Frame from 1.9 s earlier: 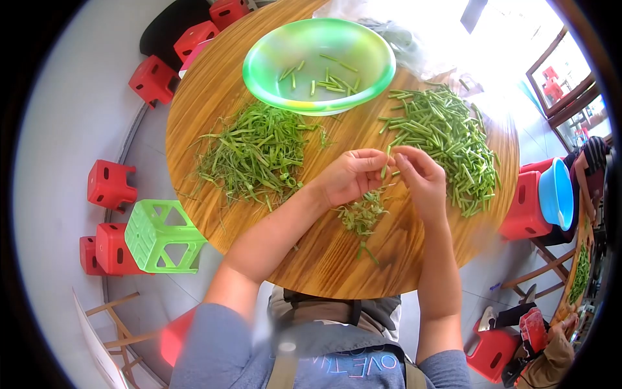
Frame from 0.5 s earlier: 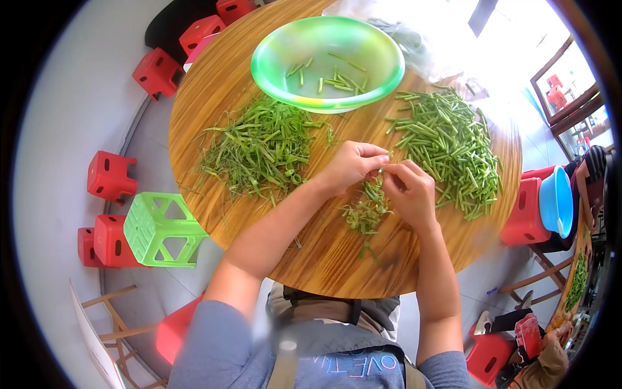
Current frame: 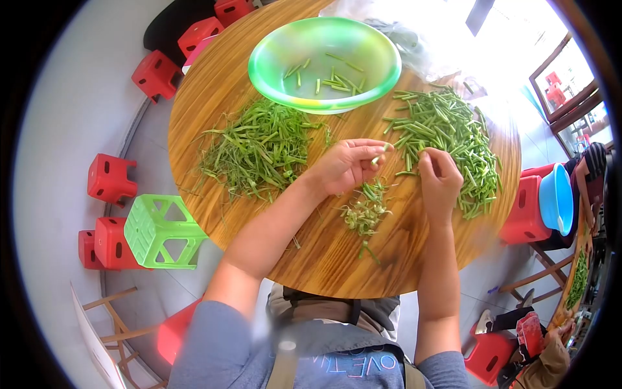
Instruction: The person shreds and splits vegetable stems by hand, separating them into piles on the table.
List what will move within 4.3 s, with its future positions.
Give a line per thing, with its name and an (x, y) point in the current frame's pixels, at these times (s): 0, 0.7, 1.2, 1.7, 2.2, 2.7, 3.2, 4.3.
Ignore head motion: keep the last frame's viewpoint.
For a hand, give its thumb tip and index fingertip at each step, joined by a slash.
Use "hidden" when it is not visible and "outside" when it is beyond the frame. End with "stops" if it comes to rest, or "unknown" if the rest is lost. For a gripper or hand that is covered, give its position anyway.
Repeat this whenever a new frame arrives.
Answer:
short green vegetable stem: (380, 155) (379, 149) (383, 152) (384, 153) (374, 141) (383, 157) (385, 163) (308, 79)
left hand: (377, 147)/(388, 146) (376, 143)/(377, 132) (383, 150)/(384, 138) (376, 148)/(388, 142) (365, 134)/(375, 132) (380, 146)/(384, 144) (386, 156)/(388, 150) (399, 127)/(395, 124)
right hand: (424, 156)/(425, 154) (384, 170)/(386, 164) (387, 171)/(389, 165) (414, 159)/(414, 156) (383, 181)/(381, 176) (386, 169)/(388, 163) (391, 170)/(391, 165) (459, 147)/(453, 140)

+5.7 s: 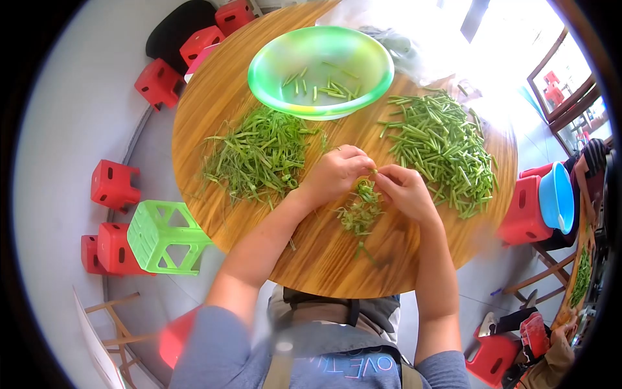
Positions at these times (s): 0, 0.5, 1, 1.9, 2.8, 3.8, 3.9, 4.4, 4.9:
right hand: (376, 176)/(374, 177) (379, 174)/(372, 180) (384, 171)/(377, 177) (384, 168)/(379, 167) (389, 164)/(384, 164) (382, 168)/(377, 168) (385, 166)/(379, 167) (387, 166)/(381, 168) (389, 164)/(386, 165)

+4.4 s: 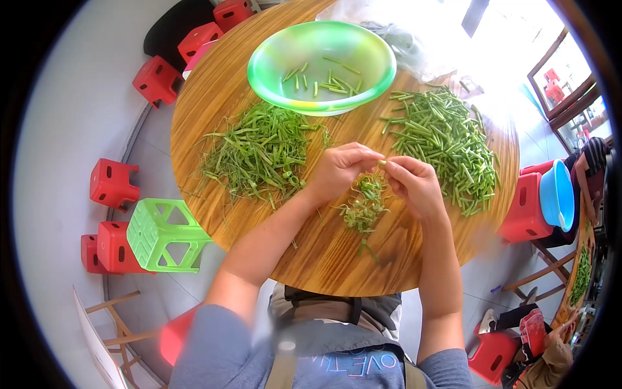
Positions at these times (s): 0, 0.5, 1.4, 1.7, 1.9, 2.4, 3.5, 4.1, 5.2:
short green vegetable stem: (382, 162) (386, 159) (355, 146) (349, 121) hidden hidden hidden hidden hidden
short green vegetable stem: hidden hidden hidden hidden hidden hidden (383, 148) (388, 161) (392, 162)
left hand: (367, 163)/(381, 158) (375, 162)/(381, 150) (348, 134)/(354, 139) (339, 112)/(344, 108) (324, 74)/(322, 66) (422, 135)/(424, 129) (373, 149)/(380, 142) (376, 161)/(386, 159) (374, 162)/(387, 157)
right hand: (391, 162)/(385, 165) (393, 161)/(389, 161) (372, 186)/(368, 179) (371, 183)/(370, 173) (371, 183)/(370, 173) (377, 179)/(380, 178) (399, 157)/(389, 162) (397, 162)/(389, 167) (401, 163)/(395, 165)

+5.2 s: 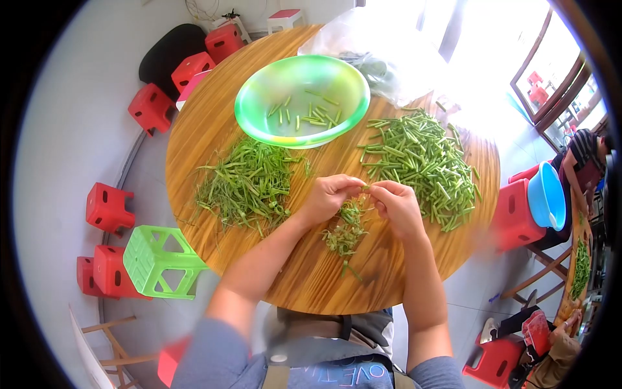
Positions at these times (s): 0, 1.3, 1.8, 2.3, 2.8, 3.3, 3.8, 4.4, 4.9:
short green vegetable stem: (366, 188) (335, 159) (341, 162) (341, 163) (342, 164) (342, 162) (334, 167) (334, 171) (334, 174)
left hand: (351, 189)/(362, 184) (329, 160)/(339, 157) (337, 164)/(343, 165) (337, 165)/(344, 165) (338, 163)/(345, 165) (334, 159)/(343, 161) (329, 159)/(335, 163) (330, 163)/(334, 167) (331, 165)/(334, 167)
right hand: (374, 188)/(369, 190) (364, 200)/(362, 204) (373, 192)/(378, 163) (377, 184)/(386, 159) (380, 187)/(373, 187) (389, 173)/(395, 164) (420, 245)/(424, 238) (417, 257)/(423, 251) (420, 256)/(424, 251)

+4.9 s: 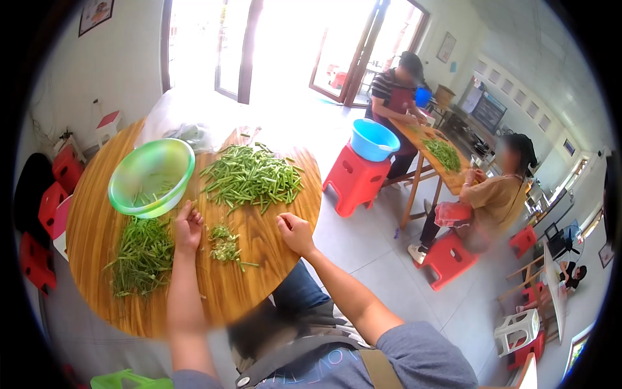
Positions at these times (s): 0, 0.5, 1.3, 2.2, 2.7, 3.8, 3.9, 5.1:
short green vegetable stem: (193, 205) (195, 206) (194, 207) (194, 203) (207, 205) (215, 210) stops
left hand: (189, 201)/(192, 201) (192, 201)/(194, 204) (189, 200)/(196, 200) (195, 203)/(201, 198) (209, 208)/(207, 205) (214, 217)/(211, 214) stops
right hand: (278, 219)/(280, 217) (280, 219)/(281, 218) (281, 214)/(281, 214) (282, 217)/(281, 218) (230, 197)/(226, 197) (217, 204)/(213, 205) stops

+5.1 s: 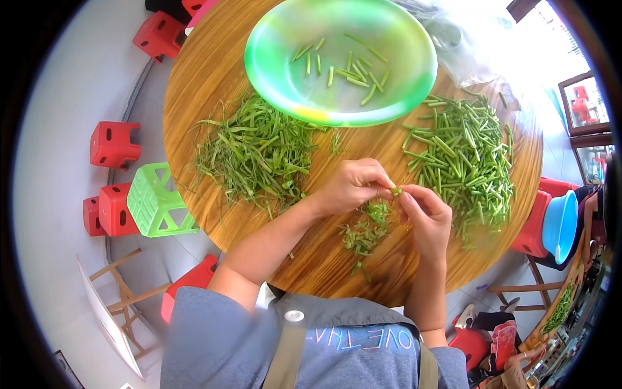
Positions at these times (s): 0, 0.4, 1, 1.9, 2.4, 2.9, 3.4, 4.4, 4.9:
short green vegetable stem: (396, 192) (382, 154) (398, 180) (400, 196) (399, 191) (379, 158) (393, 182) (404, 194) (402, 194)
left hand: (386, 193)/(390, 189) (382, 164)/(390, 164) (387, 182)/(398, 178) (388, 193)/(399, 190) (394, 185)/(400, 185) (373, 152)/(388, 154) (387, 179)/(400, 173) (391, 195)/(406, 185) (398, 192)/(402, 184)
right hand: (404, 196)/(401, 190) (396, 206)/(399, 205) (398, 198)/(395, 197) (409, 200)/(400, 208) (405, 203)/(396, 209) (372, 239)/(372, 241) (394, 202)/(395, 211) (411, 197)/(405, 194) (404, 200)/(405, 196)

